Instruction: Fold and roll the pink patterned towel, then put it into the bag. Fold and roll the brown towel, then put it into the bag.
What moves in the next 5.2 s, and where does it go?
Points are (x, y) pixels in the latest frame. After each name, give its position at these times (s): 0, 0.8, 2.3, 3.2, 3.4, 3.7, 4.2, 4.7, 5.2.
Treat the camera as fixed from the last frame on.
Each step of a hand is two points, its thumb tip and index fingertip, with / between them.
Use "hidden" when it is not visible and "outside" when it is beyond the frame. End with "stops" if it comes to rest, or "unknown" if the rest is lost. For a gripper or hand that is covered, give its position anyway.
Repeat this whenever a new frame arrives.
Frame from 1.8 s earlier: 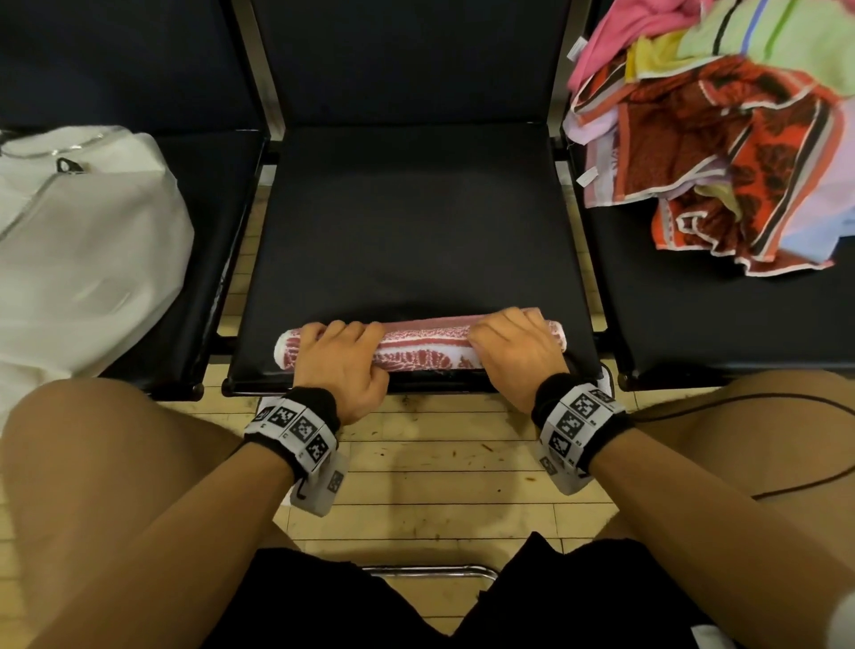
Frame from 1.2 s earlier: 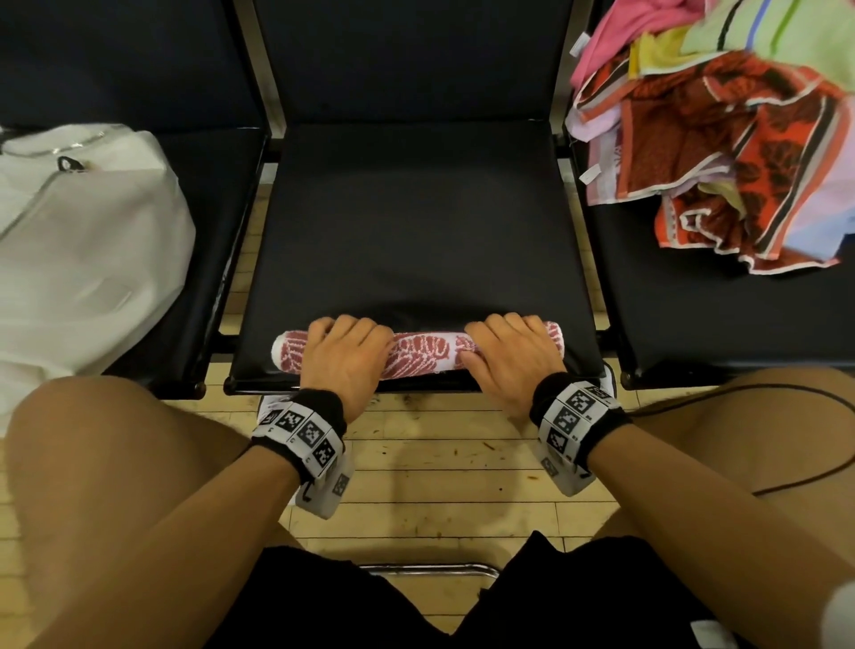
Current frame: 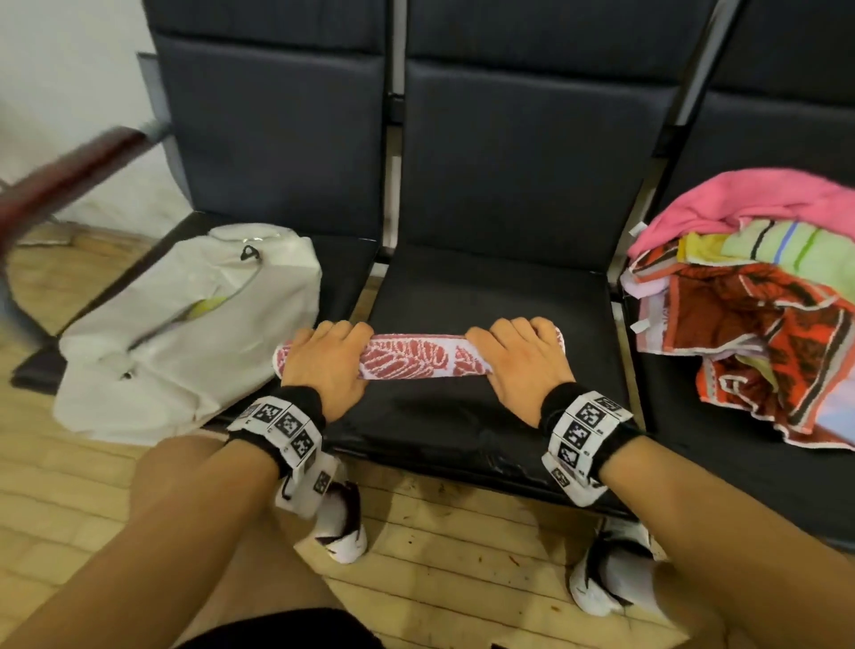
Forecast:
pink patterned towel: (418, 356) (251, 241) (153, 314) stops
brown towel with orange border: (755, 321) (755, 321) (755, 321) (755, 321) (755, 321) (755, 321) (744, 327) (735, 314) (641, 292)
white bag: (194, 332) (194, 332) (216, 325) (208, 330) stops
left hand: (372, 373)/(367, 337) (237, 287)/(220, 272) (161, 302)/(123, 316) (469, 221)/(446, 168) (543, 239)/(528, 186) (603, 270)/(591, 222) (630, 297)/(616, 255) (628, 309)/(627, 247) (579, 301)/(595, 271)
right hand: (492, 370)/(475, 336) (278, 229)/(260, 198) (229, 274)/(242, 280) (487, 245)/(489, 193) (560, 269)/(567, 222) (660, 300)/(669, 266) (756, 343)/(757, 329) (687, 319)/(686, 310) (579, 283)/(585, 256)

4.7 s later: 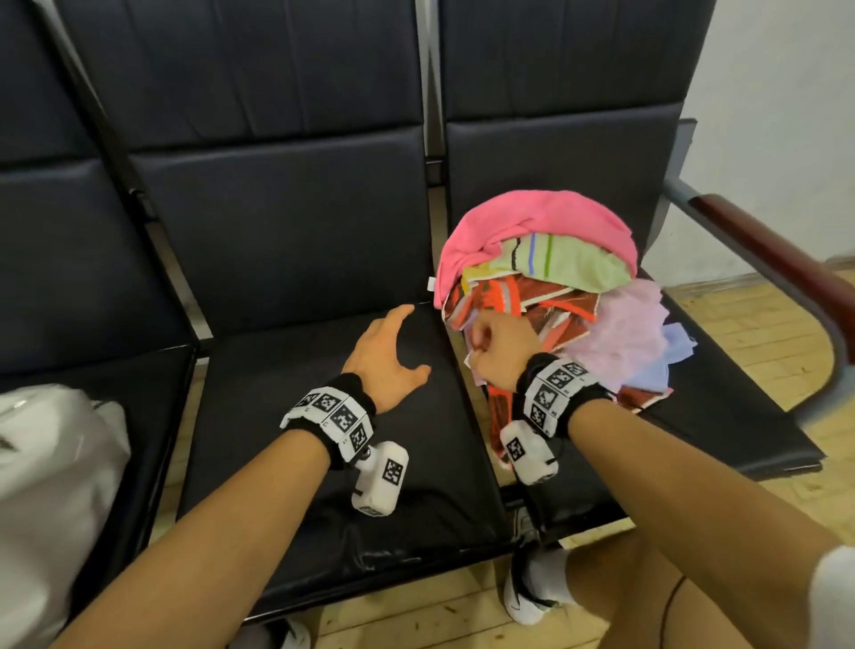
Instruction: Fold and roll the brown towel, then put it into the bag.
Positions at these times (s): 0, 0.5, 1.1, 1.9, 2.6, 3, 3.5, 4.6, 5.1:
brown towel with orange border: (528, 328) (434, 347) (249, 344) (217, 511) (260, 425) (281, 312) (319, 355) (308, 361) (328, 418)
left hand: (428, 367)/(409, 304) (361, 393)/(359, 365) (64, 295)/(16, 308) (147, 307)/(150, 306) (16, 291)/(42, 332) outside (91, 251)/(95, 273) (192, 390)/(194, 399) (236, 562)/(234, 567)
right hand: (482, 357)/(477, 349) (342, 388)/(331, 365) (218, 332)/(235, 331) (160, 308)/(160, 282) (337, 316)/(341, 323) (341, 67)/(331, 75) (384, 201)/(403, 227) (394, 328)/(377, 327) (432, 486)/(423, 479)

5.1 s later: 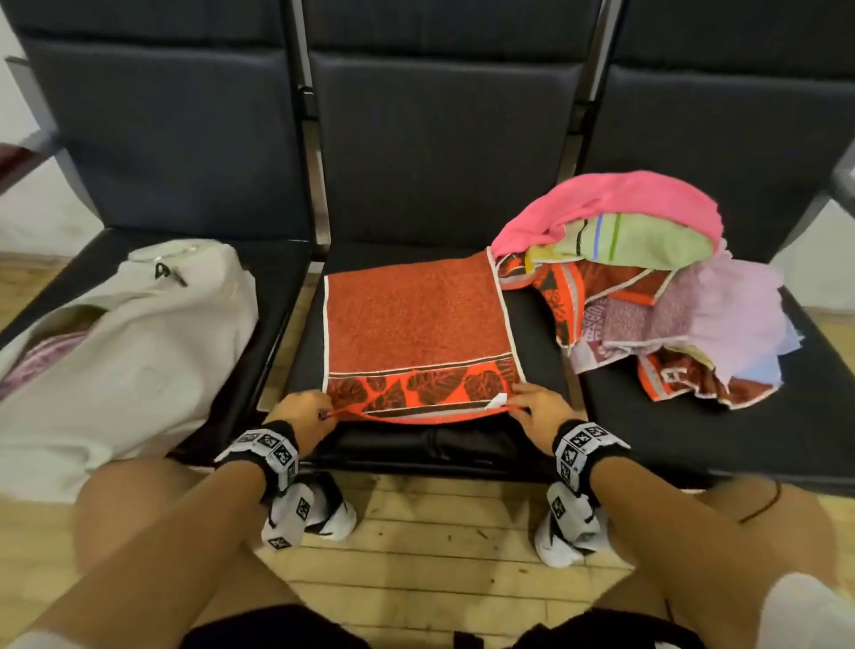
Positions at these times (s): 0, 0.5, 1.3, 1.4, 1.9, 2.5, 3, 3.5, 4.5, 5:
brown towel with orange border: (417, 335) (421, 355) (424, 367) (423, 368) (423, 367) (428, 379) (428, 377) (429, 386) (430, 397) (432, 396)
left hand: (334, 421)/(331, 425) (326, 436)/(326, 425) (323, 435)/(325, 408) (328, 443)/(352, 427) (356, 440)/(363, 430) (362, 437)/(370, 424) (377, 453)/(373, 441) (373, 442)/(379, 426) (375, 446)/(383, 427) (386, 455)/(382, 439)
right hand: (512, 409)/(502, 402) (508, 440)/(503, 438) (506, 444)/(498, 427) (508, 453)/(481, 440) (486, 452)/(478, 443) (500, 442)/(481, 429) (481, 460)/(478, 447) (492, 445)/(480, 434) (484, 449)/(474, 433) (476, 453)/(476, 444)

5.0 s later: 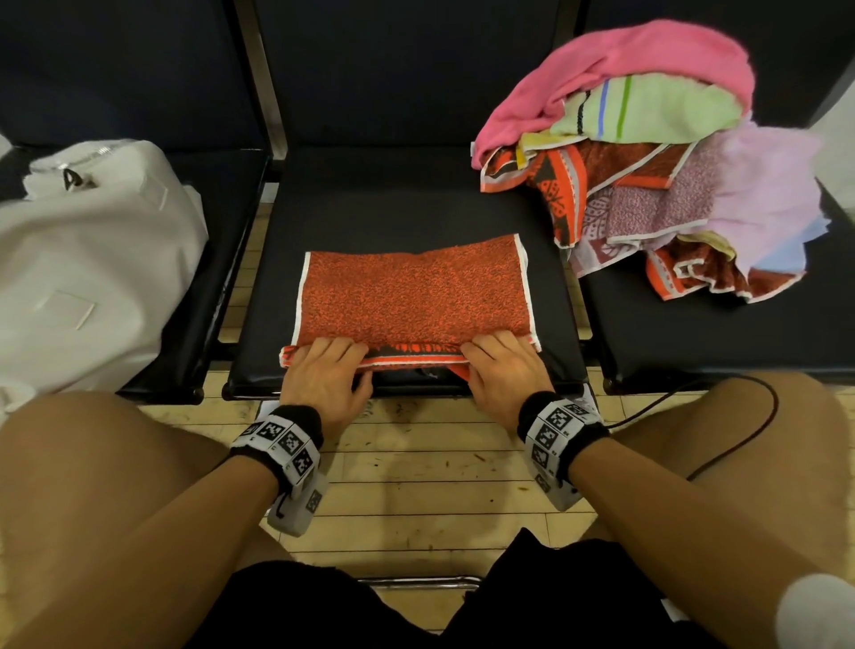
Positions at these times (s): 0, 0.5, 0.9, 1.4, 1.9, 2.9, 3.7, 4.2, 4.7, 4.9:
brown towel with orange border: (414, 308) (414, 323) (413, 320) (408, 332) (409, 337) (408, 351) (406, 354) (388, 236) (396, 73) (404, 215)
left hand: (367, 375)/(362, 360) (355, 369)/(362, 351) (356, 370)/(361, 357) (356, 362)/(361, 347) (342, 369)/(359, 354) (344, 362)/(354, 343) (332, 349)/(344, 318) (264, 112)/(279, 86) (258, 54)/(272, 13) (312, 285)/(334, 251)
right hand: (468, 365)/(468, 358) (480, 357)/(470, 349) (480, 377)/(471, 362) (483, 364)/(469, 355) (493, 364)/(471, 343) (486, 356)/(470, 329) (467, 348)/(475, 328) (521, 95)/(497, 68) (549, 44)/outside (509, 274)/(489, 241)

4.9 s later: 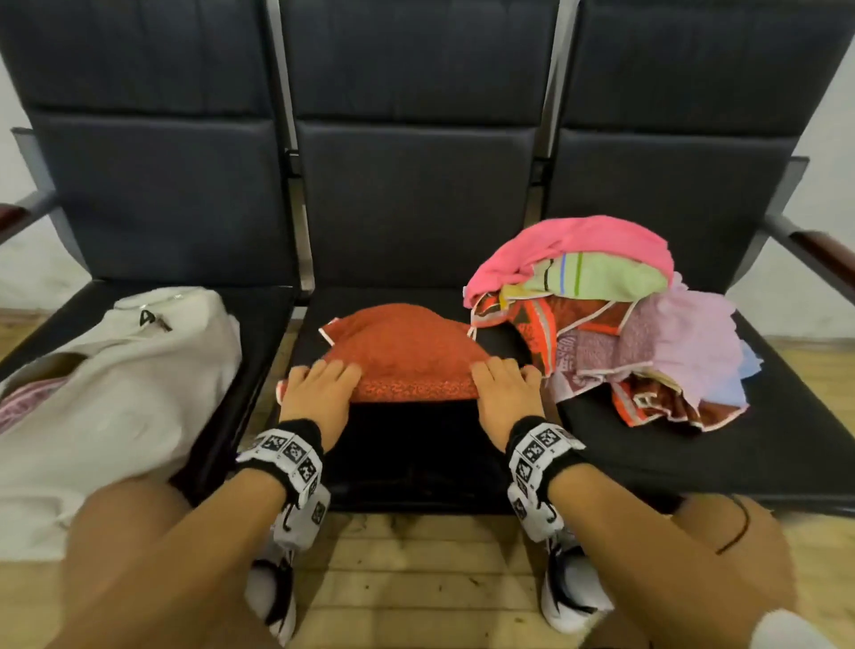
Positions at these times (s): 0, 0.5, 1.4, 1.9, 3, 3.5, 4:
brown towel with orange border: (407, 356) (402, 408) (399, 407) (398, 414) (395, 424) (396, 440) (399, 436)
left hand: (329, 410)/(350, 383) (340, 494)/(350, 456) (346, 470)/(352, 453) (353, 471)/(362, 467) (378, 488)/(366, 472) (365, 484)/(364, 469) (365, 484)/(368, 467)
right hand: (491, 405)/(475, 378) (468, 484)/(471, 461) (449, 484)/(444, 466) (454, 472)/(446, 467) (448, 494)/(447, 470) (446, 473)/(449, 462) (441, 491)/(447, 473)

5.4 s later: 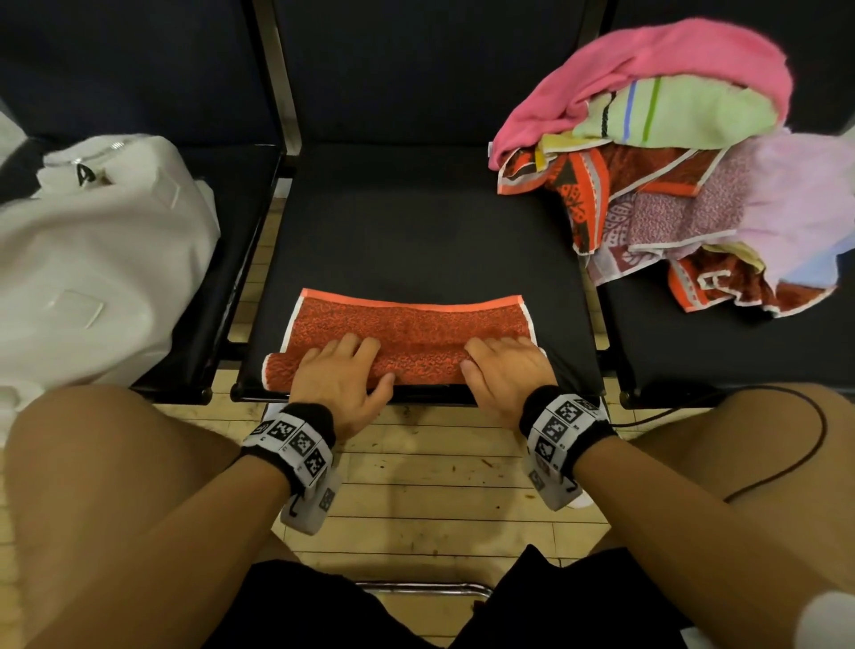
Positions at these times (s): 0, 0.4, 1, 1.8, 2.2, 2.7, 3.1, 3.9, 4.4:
brown towel with orange border: (409, 344) (411, 343) (413, 345) (413, 351) (415, 377) (414, 362) (412, 363) (308, 209) (42, 132)
left hand: (389, 375)/(374, 353) (370, 361)/(373, 350) (380, 366)/(372, 357) (393, 377)/(378, 354) (393, 374)/(383, 370) (404, 385)/(382, 353) (387, 384)/(376, 348) (262, 234)/(255, 200) outside/(9, 154)
right hand: (465, 359)/(472, 359) (467, 353)/(466, 341) (469, 356)/(475, 357) (462, 376)/(465, 353) (463, 368)/(471, 367) (452, 392)/(466, 353) (465, 379)/(466, 349) (376, 216)/(373, 179) (110, 120)/(129, 98)

